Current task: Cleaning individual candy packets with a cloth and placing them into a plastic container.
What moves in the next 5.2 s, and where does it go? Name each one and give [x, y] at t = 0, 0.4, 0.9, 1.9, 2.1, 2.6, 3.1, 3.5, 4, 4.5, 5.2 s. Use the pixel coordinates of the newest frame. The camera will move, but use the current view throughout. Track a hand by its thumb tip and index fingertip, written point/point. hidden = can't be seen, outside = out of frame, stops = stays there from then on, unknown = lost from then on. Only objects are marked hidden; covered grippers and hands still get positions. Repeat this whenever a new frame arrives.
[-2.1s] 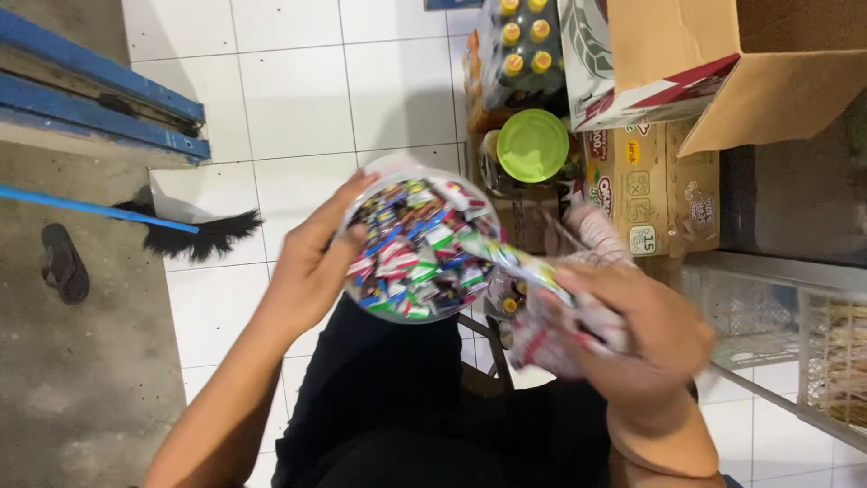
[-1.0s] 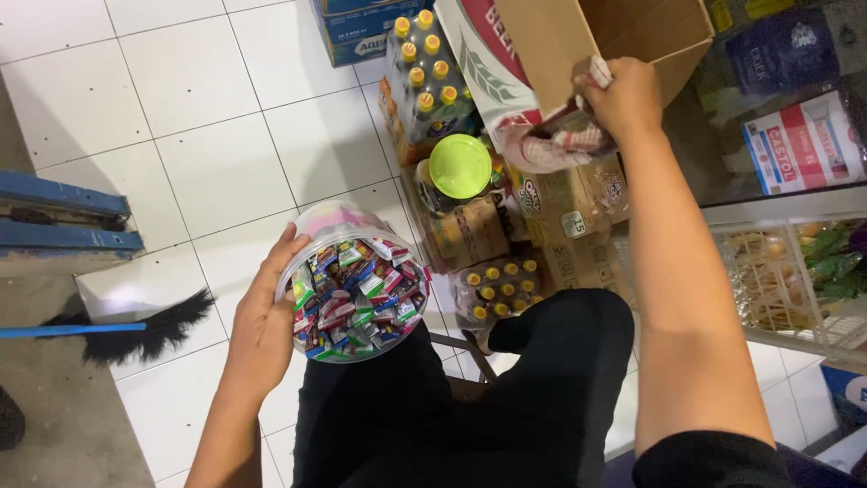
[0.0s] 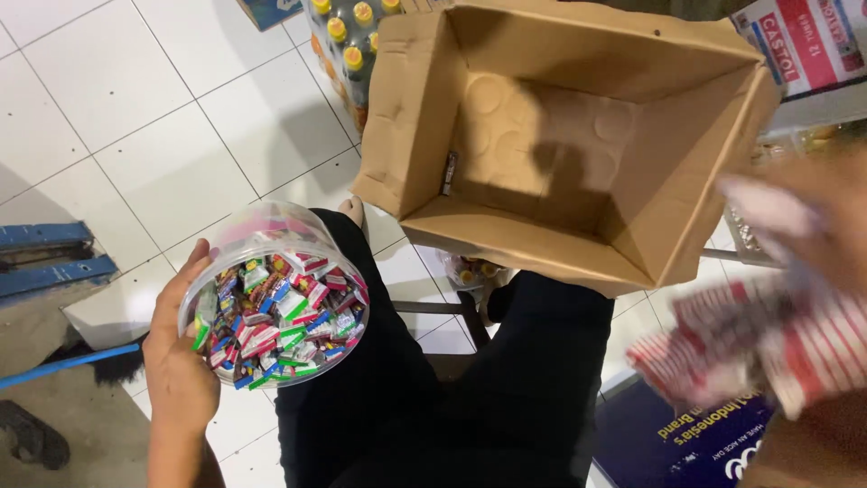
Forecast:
clear plastic tub of candy: [274, 301] [265, 298] [288, 293] [331, 310] [325, 314] [330, 298] [335, 292] [328, 282] [292, 310] [305, 319] [259, 316]
red and white checked cloth: [571, 206] [540, 168] [534, 176] [402, 352] [382, 349] [395, 331] [382, 328] [416, 318] [480, 357] [444, 391] [616, 306]
open cardboard beer box: [555, 149] [555, 149] [555, 149] [555, 149] [555, 149] [555, 149] [555, 149] [555, 149] [483, 214] [477, 255] [588, 174]
left hand: [188, 323]/[209, 262] [190, 305]/[195, 261] [186, 313]/[214, 259] [295, 298]/[276, 247] [305, 296]/[275, 250] [271, 288]/[271, 240] [277, 285]/[278, 235] [258, 285]/[257, 230] [224, 334]/[220, 272] [236, 340]/[235, 276] [187, 332]/[187, 272]

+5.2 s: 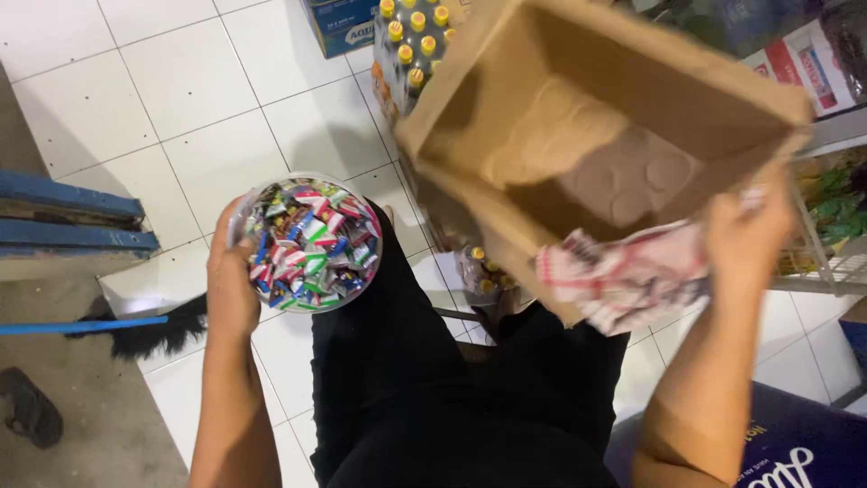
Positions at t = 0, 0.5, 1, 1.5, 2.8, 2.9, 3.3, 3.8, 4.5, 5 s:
clear plastic tub of candy: [306, 244] [320, 215] [352, 243] [386, 249] [377, 278] [367, 280] [353, 297] [345, 217] [427, 302] [311, 238]
red and white checked cloth: [626, 275] [632, 117] [407, 165] [444, 188] [453, 221] [447, 224] [386, 207] [454, 221] [441, 203] [416, 282]
open cardboard beer box: [596, 149] [613, 46] [613, 75] stops
left hand: [248, 244]/[254, 198] [259, 218]/[263, 175] [284, 222]/[299, 184] [330, 212]/[339, 191] [323, 281]/[324, 248] [306, 272]/[313, 243] [298, 255]/[320, 232] [272, 224]/[282, 200] [376, 307]/[398, 241] [278, 289]/[268, 234]
right hand: [721, 195]/[749, 156] [716, 74]/[741, 75] [445, 132]/[431, 123] [435, 173]/[402, 179] [411, 208]/[378, 202] [399, 213]/[368, 209] [367, 191]/[327, 196] [463, 203]/[407, 190] [449, 220]/[432, 211] [449, 305]/[438, 279]

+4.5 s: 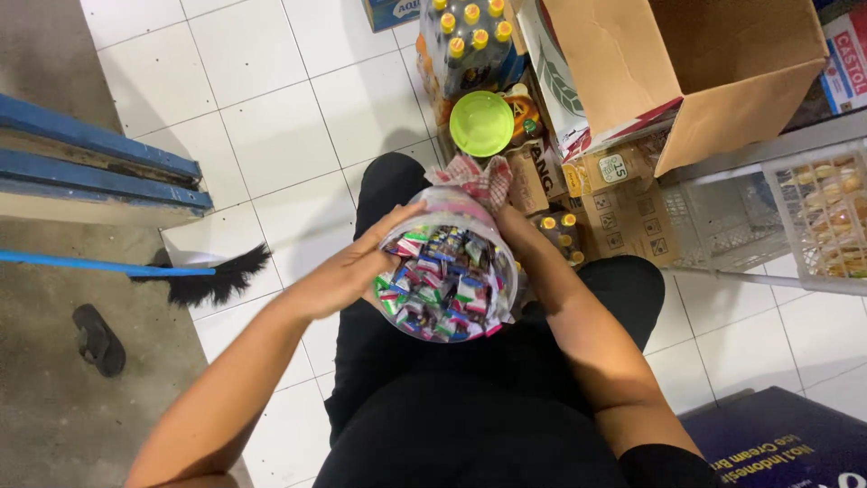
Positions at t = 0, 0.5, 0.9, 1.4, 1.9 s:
clear plastic tub of candy: [444, 271] [335, 193] [322, 243] [333, 255] [355, 328]
red and white checked cloth: [471, 180] [436, 251] [742, 126] [730, 122] [730, 122]
left hand: [389, 263]/[418, 203] [300, 237]/[297, 186] [279, 276]/[274, 228] [286, 287]/[278, 251] [312, 404]/[288, 371]
right hand: [476, 195]/[461, 186] [462, 272]/[454, 243] [821, 60]/outside [555, 101]/[554, 81] [491, 173]/[486, 163]

